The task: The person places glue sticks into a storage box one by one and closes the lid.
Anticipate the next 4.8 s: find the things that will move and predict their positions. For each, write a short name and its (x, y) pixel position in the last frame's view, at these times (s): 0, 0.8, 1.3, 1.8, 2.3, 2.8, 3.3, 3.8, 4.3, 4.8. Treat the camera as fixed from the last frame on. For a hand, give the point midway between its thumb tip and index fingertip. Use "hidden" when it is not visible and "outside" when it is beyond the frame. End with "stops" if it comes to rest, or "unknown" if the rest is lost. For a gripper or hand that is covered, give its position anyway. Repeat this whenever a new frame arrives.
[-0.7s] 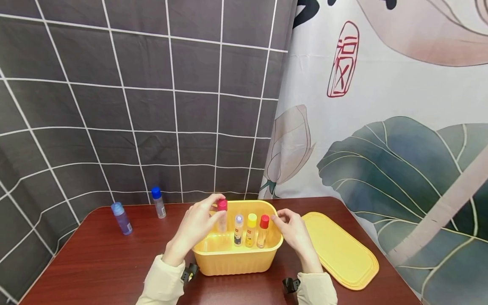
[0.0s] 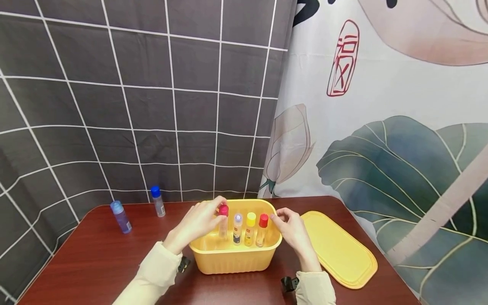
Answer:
left hand: (229, 214) (233, 220) (232, 223) (235, 222) (232, 215) (215, 207) (192, 204) (167, 204) (142, 200) (127, 199)

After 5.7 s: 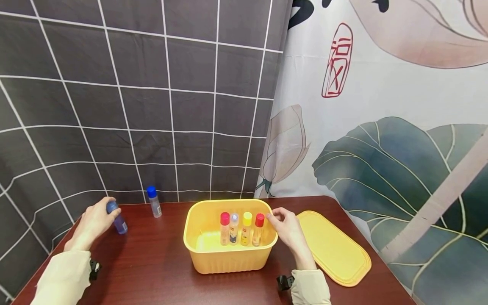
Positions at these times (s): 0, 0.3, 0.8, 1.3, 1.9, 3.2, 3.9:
translucent light blue glue stick: (117, 218) (116, 219) (114, 213) (120, 200) (140, 193) (195, 206) (211, 219)
left hand: (117, 206) (114, 207) (114, 201) (120, 189) (144, 184) (202, 198) (218, 211)

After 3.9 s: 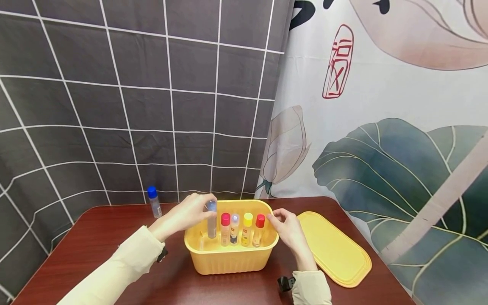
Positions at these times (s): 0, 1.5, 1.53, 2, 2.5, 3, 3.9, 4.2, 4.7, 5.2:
translucent light blue glue stick: (212, 219) (215, 229) stops
left hand: (219, 211) (223, 223) (223, 223) (223, 223) (227, 221) (218, 204) (174, 189) (166, 187) (162, 188) (158, 191)

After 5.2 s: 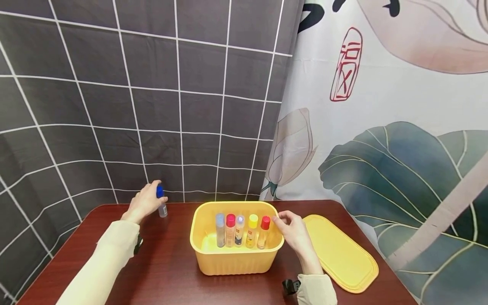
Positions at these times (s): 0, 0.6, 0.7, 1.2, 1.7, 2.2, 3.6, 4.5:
clear glue stick with dark blue cap: (162, 202) (161, 202) (161, 202) (162, 201) (166, 197) (177, 190) (207, 199) (211, 219)
left hand: (165, 190) (162, 192) (162, 192) (162, 191) (167, 185) (176, 179) (212, 191) (216, 213)

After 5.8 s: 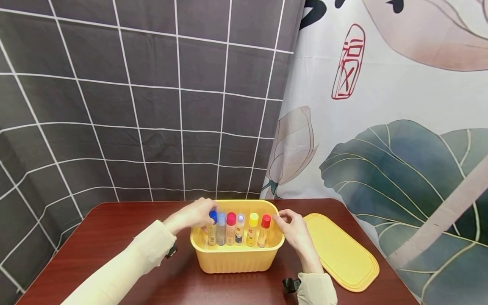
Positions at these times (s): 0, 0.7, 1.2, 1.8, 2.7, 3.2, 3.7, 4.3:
left hand: (218, 223) (221, 222) (221, 218) (216, 208) (204, 213) (201, 215) stops
right hand: (278, 218) (278, 218) (278, 217) (278, 217) (278, 217) (278, 216) (279, 215) (307, 223)

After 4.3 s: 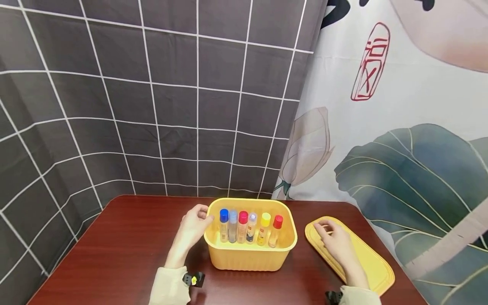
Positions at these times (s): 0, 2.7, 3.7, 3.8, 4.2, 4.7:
yellow storage box lid: (354, 257) (351, 258) (348, 226) (346, 222) (334, 196) (301, 187)
right hand: (320, 226) (372, 267) (371, 235) (369, 233) (356, 214) (326, 206)

